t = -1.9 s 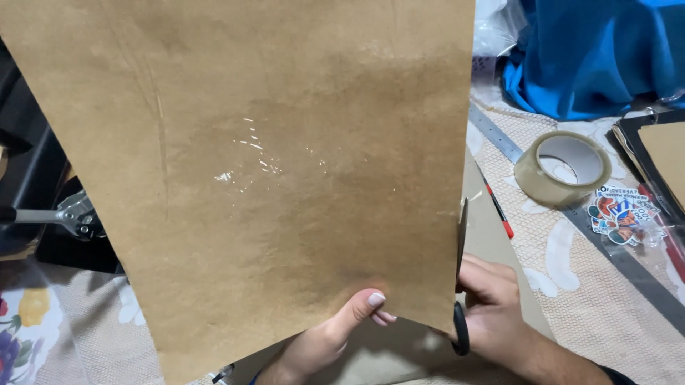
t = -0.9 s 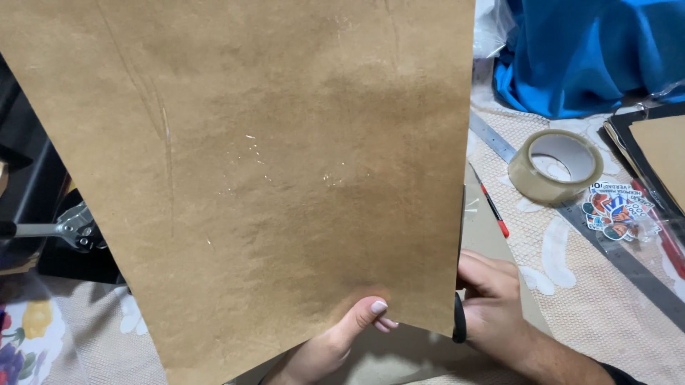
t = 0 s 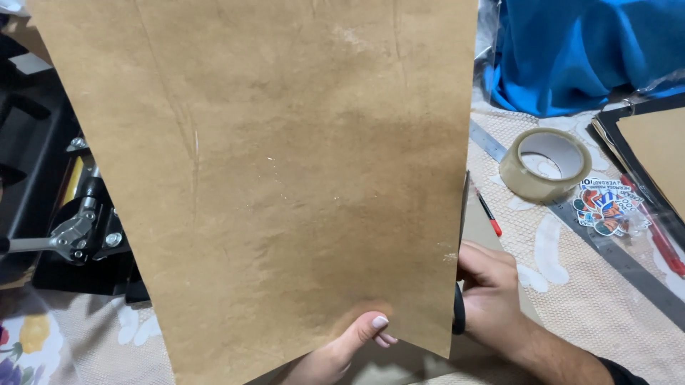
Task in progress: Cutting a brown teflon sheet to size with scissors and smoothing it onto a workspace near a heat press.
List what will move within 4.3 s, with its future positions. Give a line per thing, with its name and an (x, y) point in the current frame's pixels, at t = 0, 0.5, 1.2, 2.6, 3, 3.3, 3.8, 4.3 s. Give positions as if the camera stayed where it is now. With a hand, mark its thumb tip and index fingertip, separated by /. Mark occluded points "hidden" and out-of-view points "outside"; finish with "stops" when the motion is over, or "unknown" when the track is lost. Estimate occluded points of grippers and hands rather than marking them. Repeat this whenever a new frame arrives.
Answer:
glossy brown sheet with two holes: (289, 166) (292, 165) (307, 164) (321, 168) (330, 169) (330, 171) (334, 172) (338, 173)
black-handled scissors: (460, 257) (462, 255) (467, 244) (477, 249) (477, 249) (489, 222) (500, 206) (496, 210)
left hand: (381, 315)/(388, 350) (380, 315)/(388, 349) (385, 323)/(391, 358) (390, 331)/(396, 362) stops
right hand: (417, 278)/(442, 285) (418, 280)/(445, 285) (429, 264)/(451, 274) (435, 254)/(462, 267) (432, 254)/(450, 256) (432, 246)/(450, 239) (445, 229)/(467, 233) (449, 232)/(462, 234)

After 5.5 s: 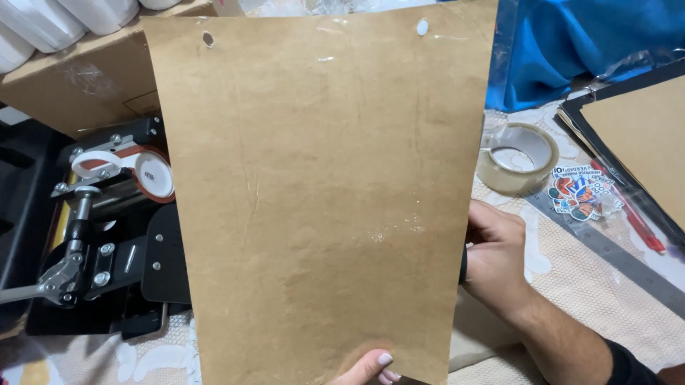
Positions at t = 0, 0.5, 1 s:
black-handled scissors: (468, 235) (472, 231) (478, 222)

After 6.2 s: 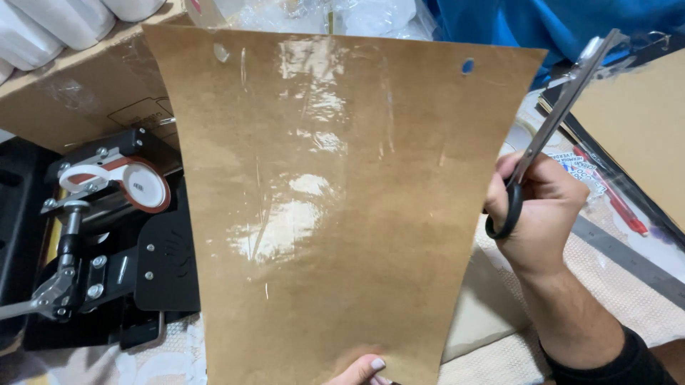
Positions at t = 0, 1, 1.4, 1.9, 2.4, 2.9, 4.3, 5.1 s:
black-handled scissors: (532, 152) (402, 320) (379, 343) (386, 348) (453, 266) (469, 249) stops
clear tape trimming: (605, 53) (383, 295) (302, 383) outside (325, 382) (338, 365) hidden hidden
right hand: (480, 171)/(495, 180) (402, 324)/(417, 321) (397, 331)/(390, 326) (426, 329)/(390, 319) (461, 307)/(456, 256) outside/(355, 351) (413, 377)/(353, 271) outside/(277, 278)

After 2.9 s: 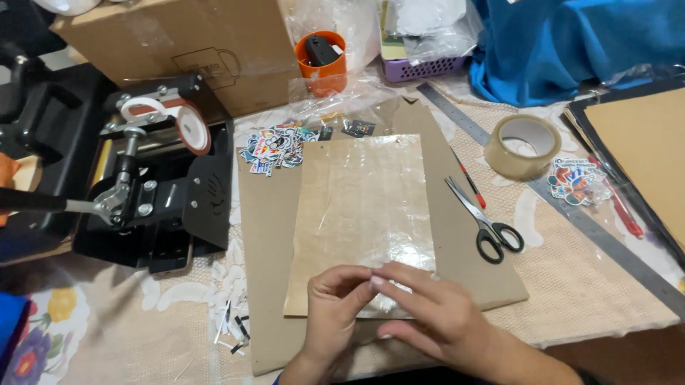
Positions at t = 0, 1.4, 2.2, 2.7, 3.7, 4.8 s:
left hand: (377, 284)/(375, 275) (314, 237)/(370, 198) (303, 239)/(325, 197) (282, 276)/(277, 205) (377, 339)/(358, 223) (347, 324)/(356, 311)
right hand: (390, 324)/(383, 279) (464, 256)/(405, 194) (365, 277)/(326, 205) (349, 249)/(317, 194) (358, 231)/(295, 261) (575, 294)/(581, 286)

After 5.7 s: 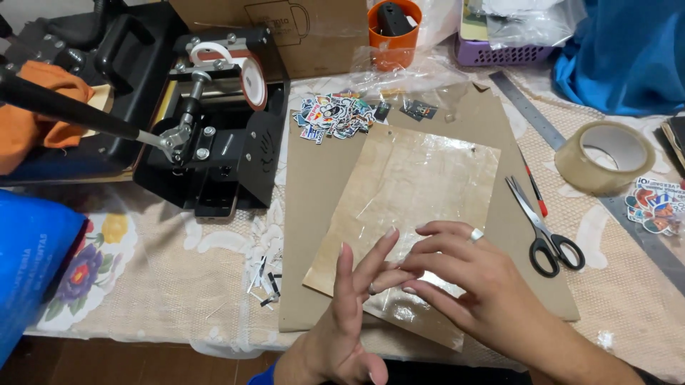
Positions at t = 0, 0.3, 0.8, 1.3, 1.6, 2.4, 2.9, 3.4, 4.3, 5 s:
glossy brown sheet with two holes: (409, 228) (409, 228) (408, 231) (414, 229) (421, 231) (390, 282) (407, 271) (408, 268) (408, 202) (408, 202)
small clear tape scrap: hidden hidden hidden hidden hidden (476, 177) (476, 174) (487, 179) (454, 262) (427, 303)
left hand: (378, 382)/(345, 251) (371, 374)/(344, 256) (391, 325)/(386, 283) (398, 340)/(388, 283) (389, 342)/(381, 282) (313, 305)/(345, 296) (348, 318)/(364, 301) (341, 313)/(366, 297) (429, 275)/(434, 266) (424, 324)/(427, 312)
right hand: (410, 286)/(407, 269) (416, 292)/(402, 277) (509, 343)/(525, 341) (620, 350)/(618, 332) (479, 295)/(488, 281) (524, 384)/(455, 340) (474, 173)/(480, 168) (490, 178)/(493, 186) (460, 270)/(461, 263) (417, 327)/(425, 308)

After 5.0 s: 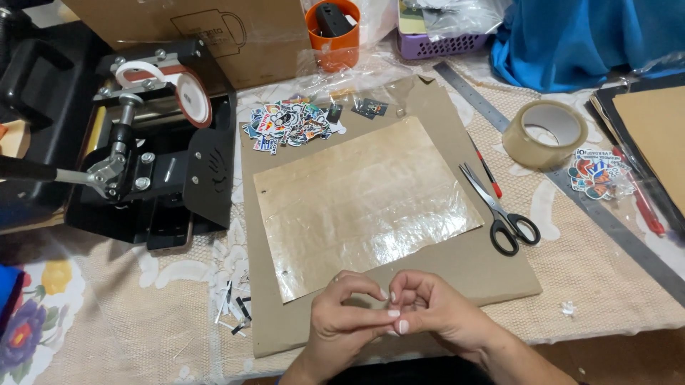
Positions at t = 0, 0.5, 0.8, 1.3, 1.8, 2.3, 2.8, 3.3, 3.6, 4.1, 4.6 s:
small clear tape scrap: (391, 306) (392, 291) hidden hidden hidden hidden hidden hidden hidden hidden hidden
left hand: (395, 324)/(396, 312) (389, 302)/(388, 291) (381, 310)/(382, 307) (395, 328)/(372, 321) (386, 321)/(362, 261) (443, 317)/(424, 255) (463, 308)/(435, 237) stops
right hand: (391, 327)/(398, 306) (391, 296)/(378, 298) (390, 324)/(367, 331) (381, 333)/(367, 354) outside (467, 220)/(468, 219) (442, 219)/(448, 220) (441, 221)/(447, 221) (449, 206)/(454, 207) (440, 211)/(448, 213) (443, 202)/(454, 206)

